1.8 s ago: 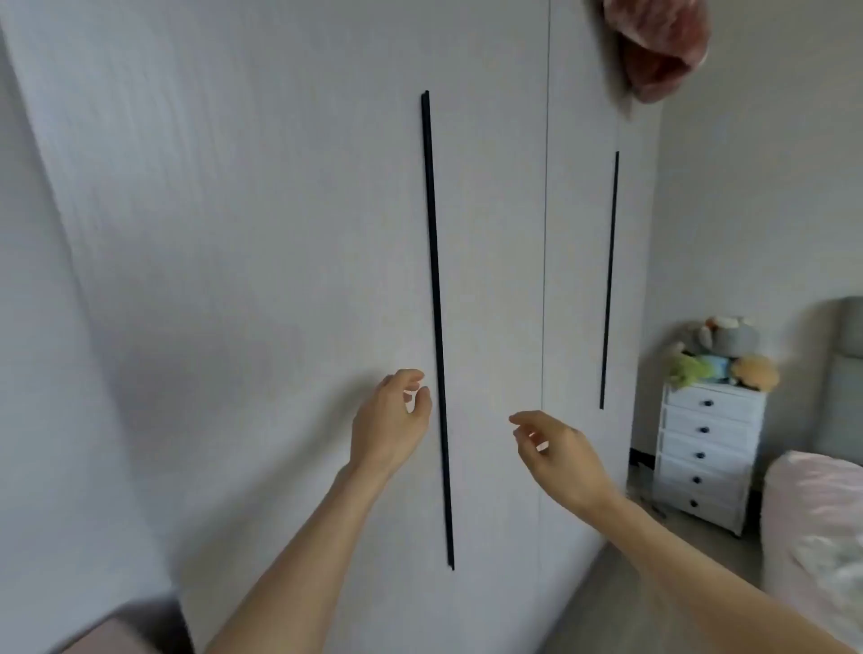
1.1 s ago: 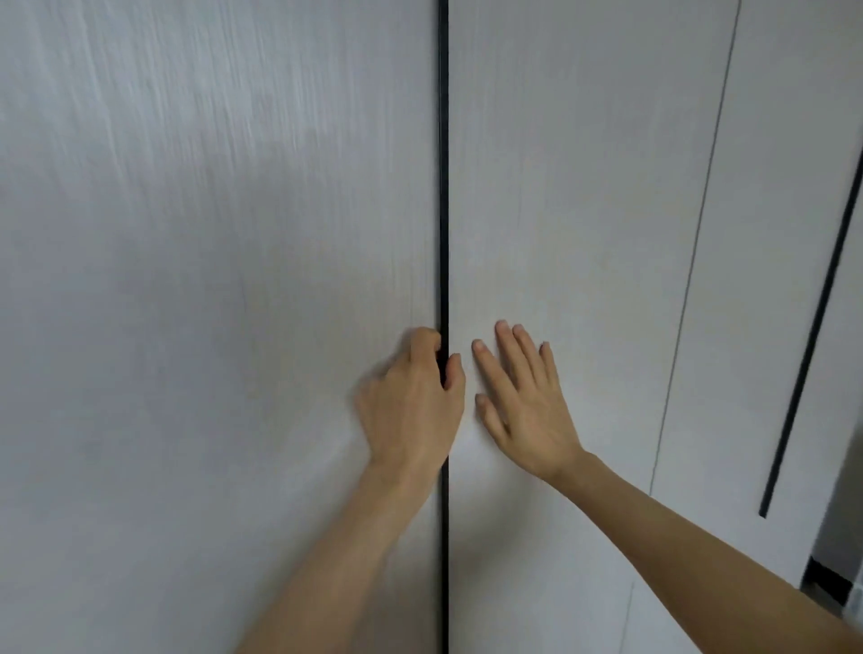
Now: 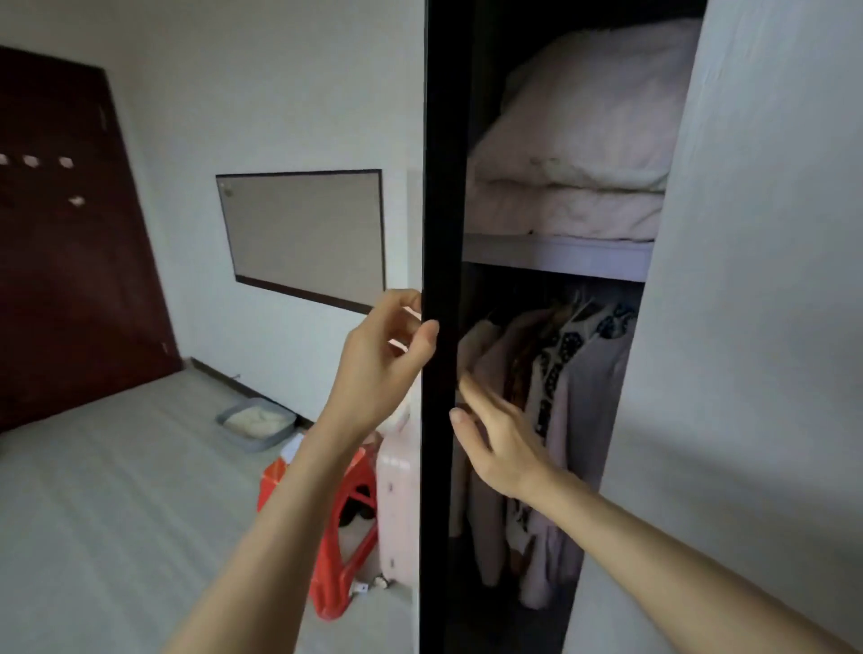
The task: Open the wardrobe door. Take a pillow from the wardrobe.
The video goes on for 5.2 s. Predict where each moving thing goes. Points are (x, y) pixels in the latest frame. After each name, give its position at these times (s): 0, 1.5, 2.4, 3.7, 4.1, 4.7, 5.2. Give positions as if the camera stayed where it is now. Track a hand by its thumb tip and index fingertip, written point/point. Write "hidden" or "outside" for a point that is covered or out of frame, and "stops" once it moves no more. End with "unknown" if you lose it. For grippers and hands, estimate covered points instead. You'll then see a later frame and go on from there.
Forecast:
wardrobe door with long black handle: (438, 324) (428, 124) stops
plain wardrobe door without handle: (755, 337) (755, 337) outside hidden hidden hidden hidden
pale pink pillow with strawberry patch: (593, 115) (593, 115) (593, 115) (593, 115) (593, 115) (671, 76) (631, 105)
left hand: (434, 322)/(430, 312) (577, 303)/(581, 292) (725, 299)/(790, 200) outside (665, 148)/(679, 127) (649, 102)/(633, 118) (634, 172)/(614, 177)
right hand: (447, 406)/(440, 351) (684, 323)/(674, 327) (806, 359)/(843, 306) unknown

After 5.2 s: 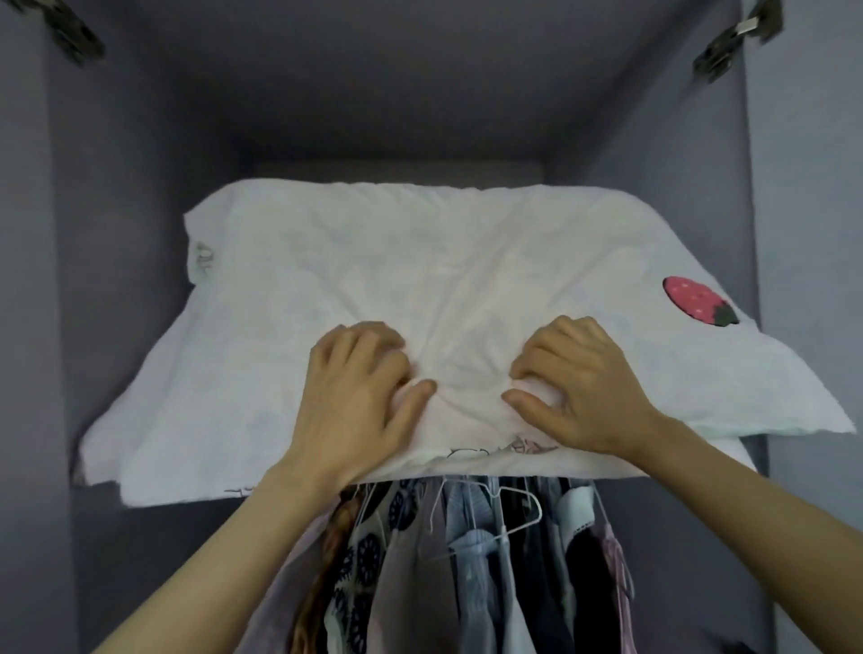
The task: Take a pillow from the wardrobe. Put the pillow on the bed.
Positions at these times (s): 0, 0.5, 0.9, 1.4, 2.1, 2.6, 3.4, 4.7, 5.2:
pale pink pillow with strawberry patch: (452, 330) (444, 329) (446, 288) (524, 119) (559, 436) (520, 400) (508, 355) hidden hidden
left hand: (426, 378)/(399, 380) (424, 368)/(418, 322) (409, 321)/(403, 307) (403, 124)/(411, 115) (467, 479)/(445, 423) (449, 355)/(418, 310) (402, 231)/(408, 250) unknown
right hand: (498, 380)/(511, 370) (511, 456)/(481, 365) (482, 383)/(470, 288) (611, 181)/(599, 137) (627, 488)/(650, 434) (522, 359)/(518, 319) (496, 231)/(492, 235) unknown

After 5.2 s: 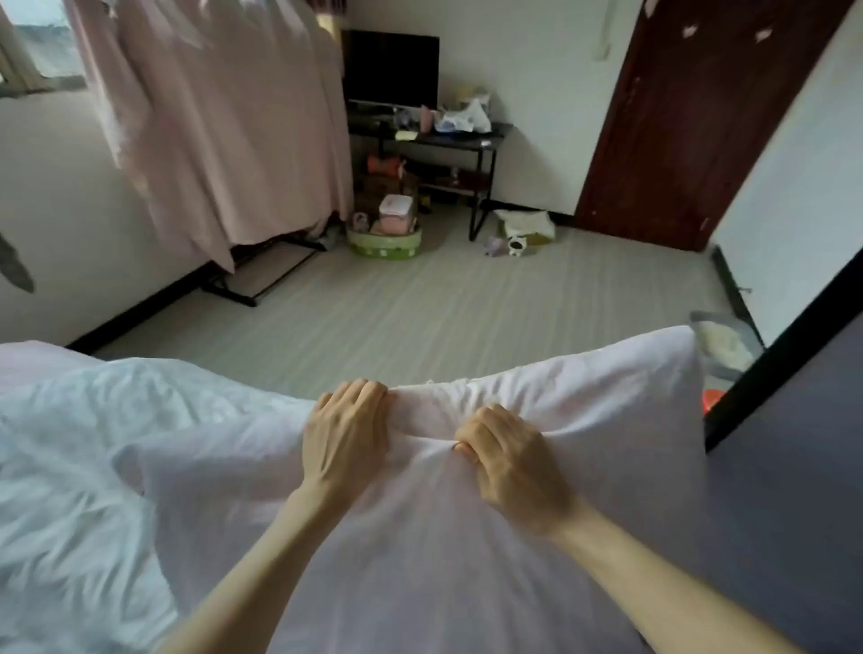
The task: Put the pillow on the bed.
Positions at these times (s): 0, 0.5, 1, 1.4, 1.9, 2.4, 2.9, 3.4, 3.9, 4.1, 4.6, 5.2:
pale pink pillow with strawberry patch: (438, 526) (282, 339) (281, 333) (309, 240) (308, 213) (180, 196) (62, 182) outside outside outside outside outside
left hand: (376, 403)/(376, 420) (286, 290)/(289, 310) (246, 282)/(252, 294) (263, 219)/(270, 227) (258, 187)/(262, 206) (120, 161)/(127, 183) outside outside outside outside outside unknown
right hand: (463, 422)/(464, 437) (349, 308)/(338, 273) (305, 283)/(290, 281) (303, 214)/(295, 212) (290, 182)/(283, 185) (164, 167)/(155, 168) (37, 157)/(23, 156) outside outside outside outside unknown

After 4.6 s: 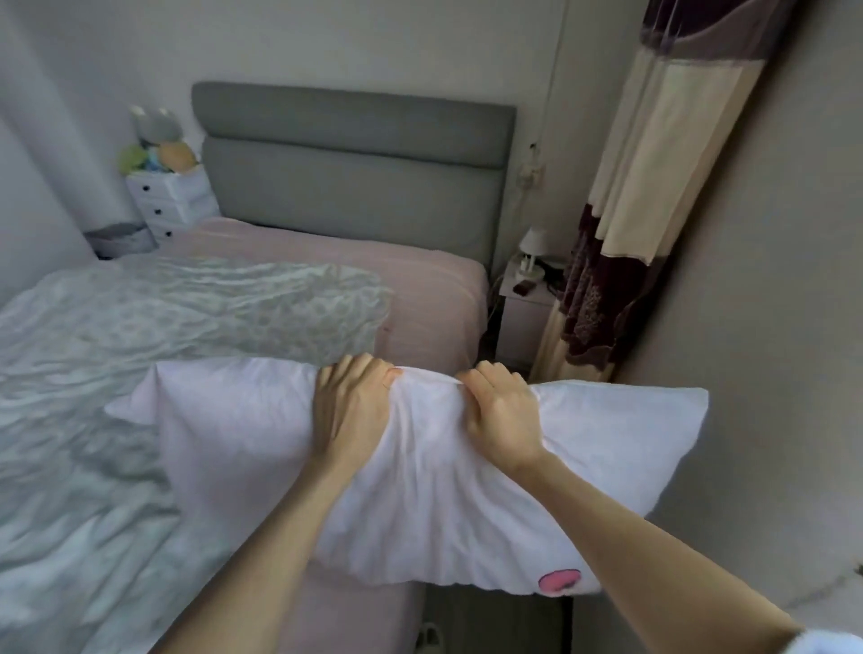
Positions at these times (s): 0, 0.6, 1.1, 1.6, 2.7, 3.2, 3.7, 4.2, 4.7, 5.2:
pale pink pillow with strawberry patch: (418, 472) (435, 275) (430, 231) (406, 229) (397, 260) (399, 246) (394, 255) (396, 245) stops
left hand: (379, 379)/(387, 388) (412, 211)/(416, 223) (412, 180)/(411, 190) (395, 185)/(395, 191) (381, 256)/(358, 268) (375, 223)/(358, 211) (380, 248)/(356, 265) (373, 238)/(361, 236) (396, 251)/(376, 242) (437, 275)/(429, 270)
right hand: (474, 395)/(459, 388) (465, 224)/(457, 220) (444, 194)/(443, 183) (418, 189)/(414, 194) (438, 254)/(459, 248) (440, 249)/(439, 250) (438, 252)/(448, 250) (437, 244)/(434, 249) (430, 243)/(428, 240) (447, 267)/(444, 271)

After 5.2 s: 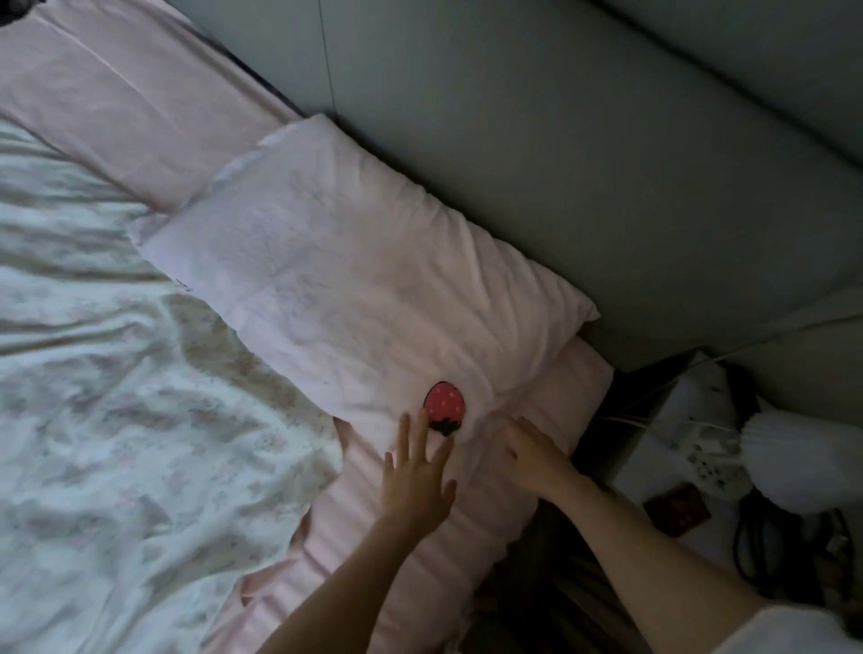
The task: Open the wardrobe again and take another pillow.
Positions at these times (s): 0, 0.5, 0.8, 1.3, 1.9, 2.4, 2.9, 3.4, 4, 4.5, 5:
left hand: (457, 473)/(450, 427) (334, 600)/(305, 537) unknown
right hand: (501, 446)/(494, 430) (442, 541)/(421, 520) outside unknown

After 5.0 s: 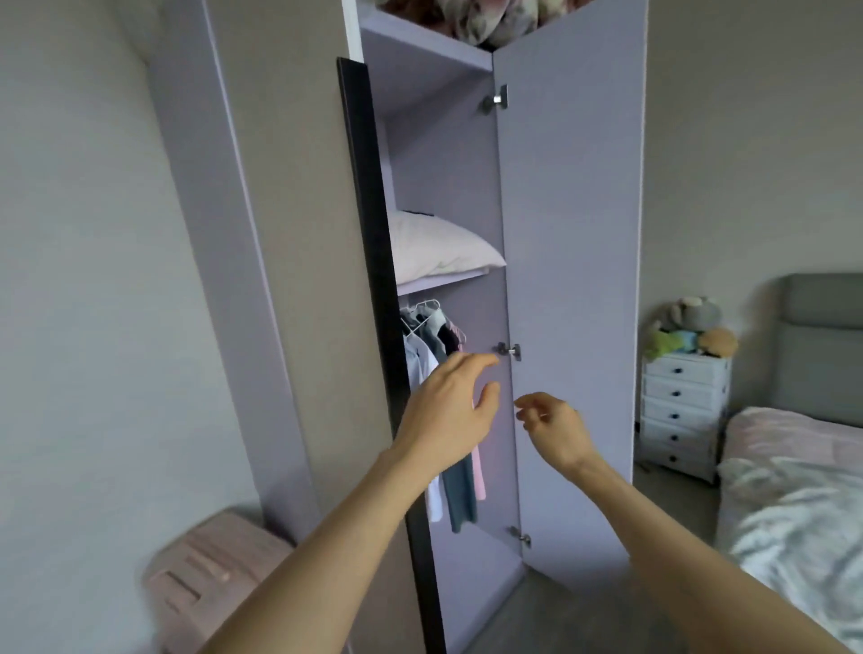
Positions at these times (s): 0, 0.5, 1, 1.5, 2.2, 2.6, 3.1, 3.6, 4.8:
pale pink pillow with bow patch: (438, 247) (438, 247) (438, 247) (438, 247) (389, 239) (413, 224) (415, 251) (416, 252) (499, 518)
left hand: (491, 376)/(495, 352) (541, 346)/(543, 338) (511, 314)/(503, 305) (440, 245)/(433, 233) (382, 272)/(393, 247) (388, 232)/(402, 217) (426, 299)/(427, 279) (408, 223)/(396, 206) (477, 485)/(472, 470)
right hand: (531, 410)/(514, 405) (615, 379)/(607, 371) (573, 334)/(565, 328) (508, 261)/(501, 256) (435, 229)/(434, 243) (444, 209)/(441, 223) (434, 272)/(429, 237) (434, 247)/(435, 235) (507, 471)/(502, 465)

